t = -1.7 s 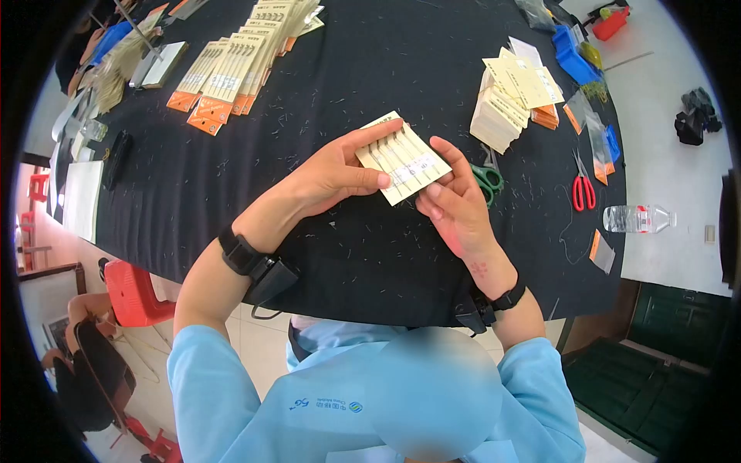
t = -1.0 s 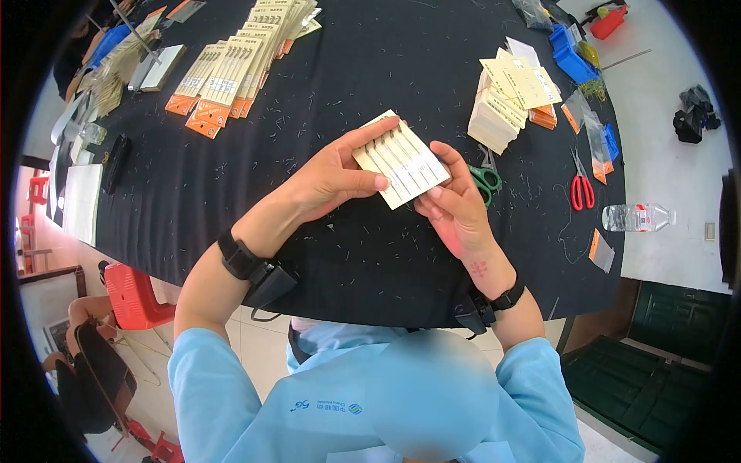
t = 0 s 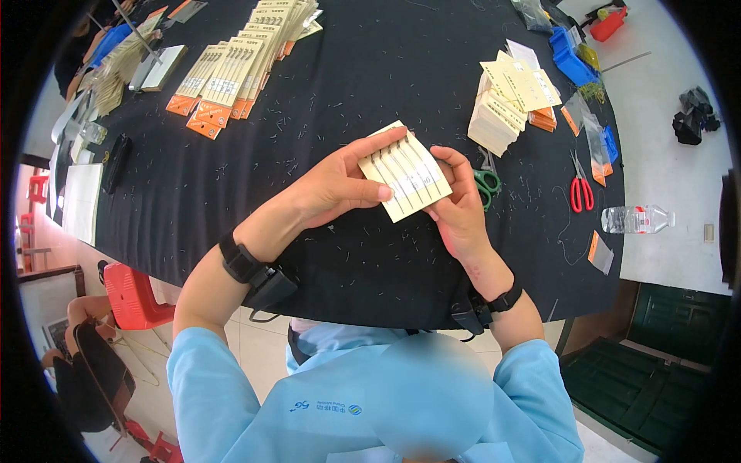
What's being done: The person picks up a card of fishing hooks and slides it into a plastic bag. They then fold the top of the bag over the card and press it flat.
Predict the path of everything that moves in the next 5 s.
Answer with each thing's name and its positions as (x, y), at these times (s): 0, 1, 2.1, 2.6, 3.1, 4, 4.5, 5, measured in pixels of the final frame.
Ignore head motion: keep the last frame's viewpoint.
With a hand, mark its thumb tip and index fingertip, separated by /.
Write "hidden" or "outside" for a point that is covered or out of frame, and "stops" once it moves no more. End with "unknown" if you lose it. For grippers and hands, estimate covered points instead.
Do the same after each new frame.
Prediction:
cream card of fishing hooks: (403, 172) (400, 160) (404, 168) (410, 175) (402, 163) (405, 167) (408, 172) (414, 195)
left hand: (391, 191)/(403, 134) (390, 180)/(397, 128) (392, 184)/(399, 132) (394, 195)/(407, 142) (393, 178)/(396, 134) (396, 184)/(397, 135) (396, 190)/(401, 137) (400, 230)/(422, 155)
right hand: (427, 192)/(433, 146) (438, 193)/(441, 184) (422, 193)/(422, 186) (414, 192)/(415, 181) (422, 193)/(422, 182) (417, 205)/(423, 200) (415, 199)/(412, 179) (413, 202)/(413, 184)

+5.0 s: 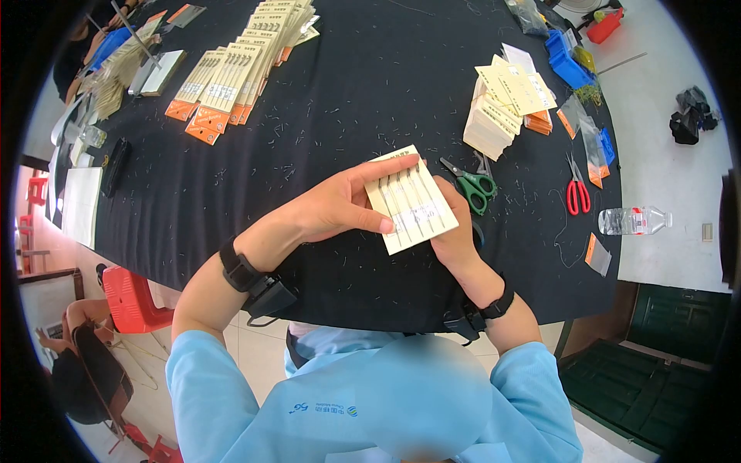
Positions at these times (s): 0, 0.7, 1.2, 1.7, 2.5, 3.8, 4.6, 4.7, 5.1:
cream card of fishing hooks: (410, 200) (395, 170) (399, 178) (400, 181) (403, 186) (401, 206) (401, 215) (401, 210) (399, 208)
left hand: (396, 235)/(417, 160) (382, 185)/(392, 137) (389, 199)/(398, 143) (389, 199)/(400, 144) (386, 205)/(403, 146) (385, 244)/(414, 167) (383, 247)/(417, 181) (384, 247)/(413, 177) (382, 239)/(411, 173)
right hand: (408, 207)/(408, 189) (480, 177)/(456, 162) (426, 196)/(426, 187) (433, 207)/(439, 201) (423, 206)/(429, 199) (546, 169)/(547, 161) (565, 128)/(566, 126) (562, 126)/(564, 124) (567, 131)/(571, 119)

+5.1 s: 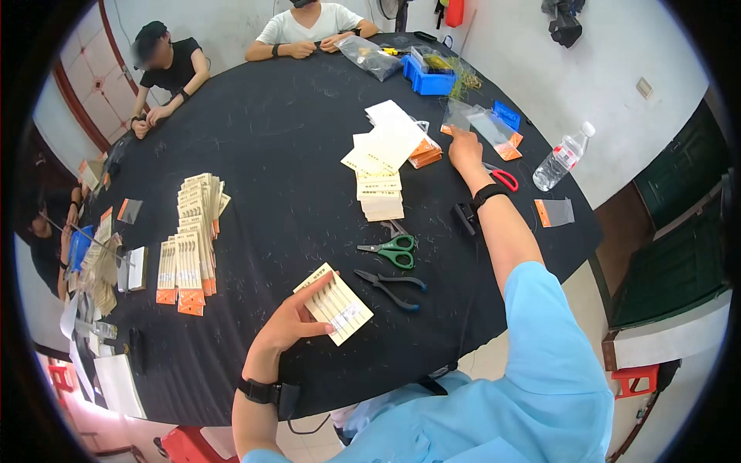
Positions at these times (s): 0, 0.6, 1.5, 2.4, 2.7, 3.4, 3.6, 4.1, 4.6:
cream card of fishing hooks: (335, 304) (334, 302) (318, 291) (315, 288) (316, 290) (310, 284) (301, 280) stops
clear plastic bag with orange header: (496, 132) (494, 129) (338, 273) (357, 312) (363, 308) (380, 299) (379, 297) (380, 301) (375, 295)
left hand: (334, 331)/(332, 275) (333, 329)/(332, 274) (323, 314)/(313, 264) (308, 288)/(308, 260) (310, 292)/(309, 261) (310, 291)/(300, 256) (303, 284)/(290, 252) stops
right hand: (454, 141)/(451, 127) (499, 148)/(498, 145) (361, 323)/(336, 313) (381, 247)/(348, 272) (343, 266)/(341, 261) (351, 265)/(352, 265) (351, 259)/(354, 259) (354, 258)/(357, 254) (354, 254)/(358, 252)

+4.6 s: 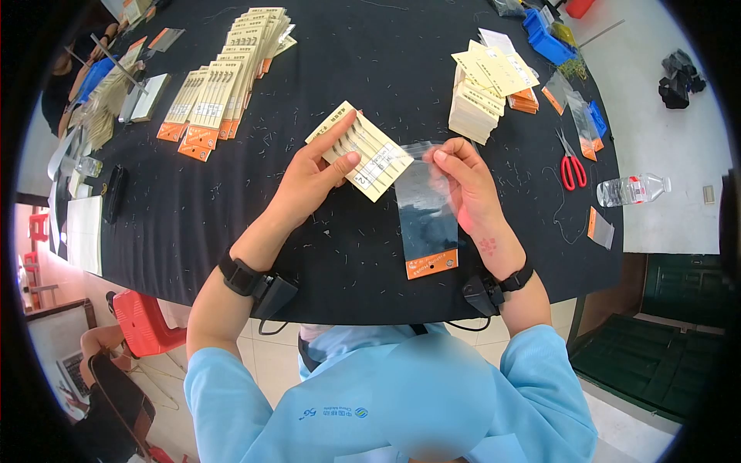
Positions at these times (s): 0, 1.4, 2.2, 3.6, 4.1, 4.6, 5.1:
clear plastic bag with orange header: (426, 211) (423, 215) (384, 188) (418, 224) (431, 229) (415, 227) (428, 225)
left hand: (358, 155)/(356, 117) (361, 156)/(355, 116) (368, 174)/(358, 113) stops
right hand: (440, 153)/(444, 153) (436, 154)/(432, 157) (379, 200)/(393, 197) (423, 176)/(419, 172) (424, 177)/(422, 175) (428, 177)/(420, 175) (440, 177)/(455, 177)

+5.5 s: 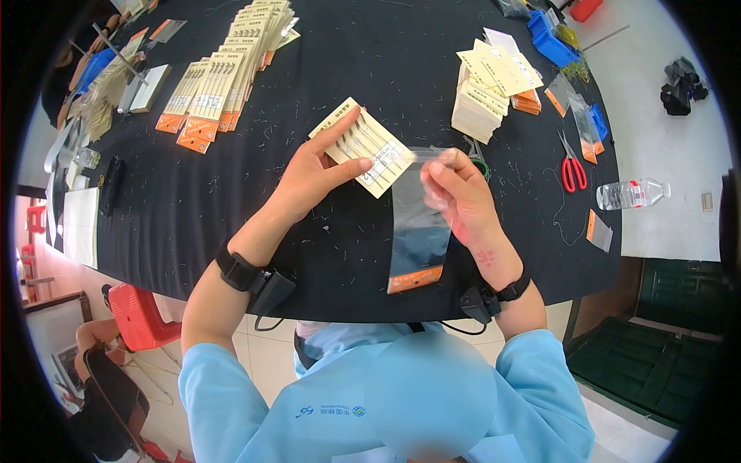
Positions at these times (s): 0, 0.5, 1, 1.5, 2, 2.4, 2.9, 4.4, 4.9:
cream card of fishing hooks: (362, 148) (362, 147) (362, 140) (366, 146) (372, 154) (372, 159) (373, 163) (366, 149) (369, 152)
clear plastic bag with orange header: (420, 221) (414, 230) (408, 231) (406, 236) (410, 237) (412, 240) (409, 240) (405, 228) (411, 229)
left hand: (370, 164)/(359, 111) (372, 165)/(360, 110) (375, 174)/(353, 102) (371, 165)/(356, 111) (375, 180)/(367, 117) (381, 195)/(375, 120) (380, 196)/(379, 125) (372, 179)/(365, 110) (373, 180)/(368, 109)
right hand: (437, 167)/(446, 170) (418, 181)/(427, 175) (417, 176)/(423, 174) (415, 181)/(422, 175) (413, 181)/(421, 175) (411, 183)/(419, 176) (416, 182)/(419, 178) (433, 166)/(423, 175) (430, 171)/(427, 181)

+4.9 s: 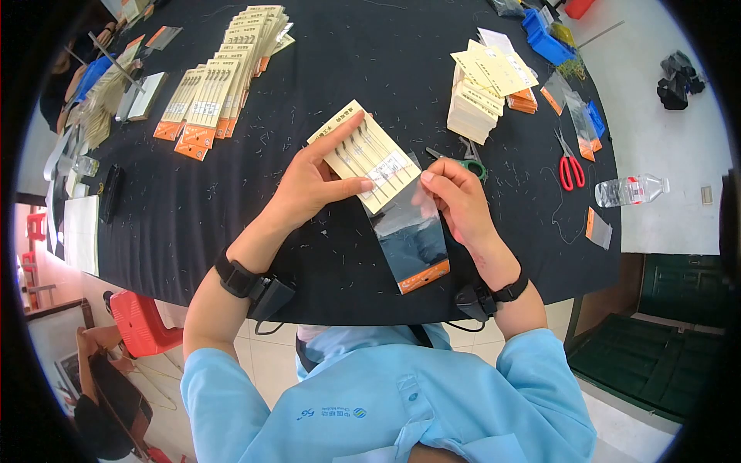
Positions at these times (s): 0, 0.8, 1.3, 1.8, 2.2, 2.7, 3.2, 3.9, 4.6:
cream card of fishing hooks: (365, 156) (369, 164) (373, 169) (375, 171) (383, 178) (384, 180) (381, 164) stops
clear plastic bag with orange header: (409, 231) (414, 229) (418, 229) (416, 228) (421, 230) (421, 230) (423, 202) stops
left hand: (369, 185)/(363, 114) (371, 195)/(373, 123) (375, 201)/(378, 131) (377, 208)/(378, 133) (372, 201)/(383, 140) (346, 158)/(386, 142) (330, 140)/(376, 130) unknown
right hand: (426, 174)/(424, 184) (424, 173)/(420, 181) (421, 173)/(416, 181) (416, 180)/(416, 180) (414, 177)/(413, 177) (414, 178)/(414, 173) (400, 214)/(416, 167) (399, 211)/(413, 150) (393, 211)/(410, 150)

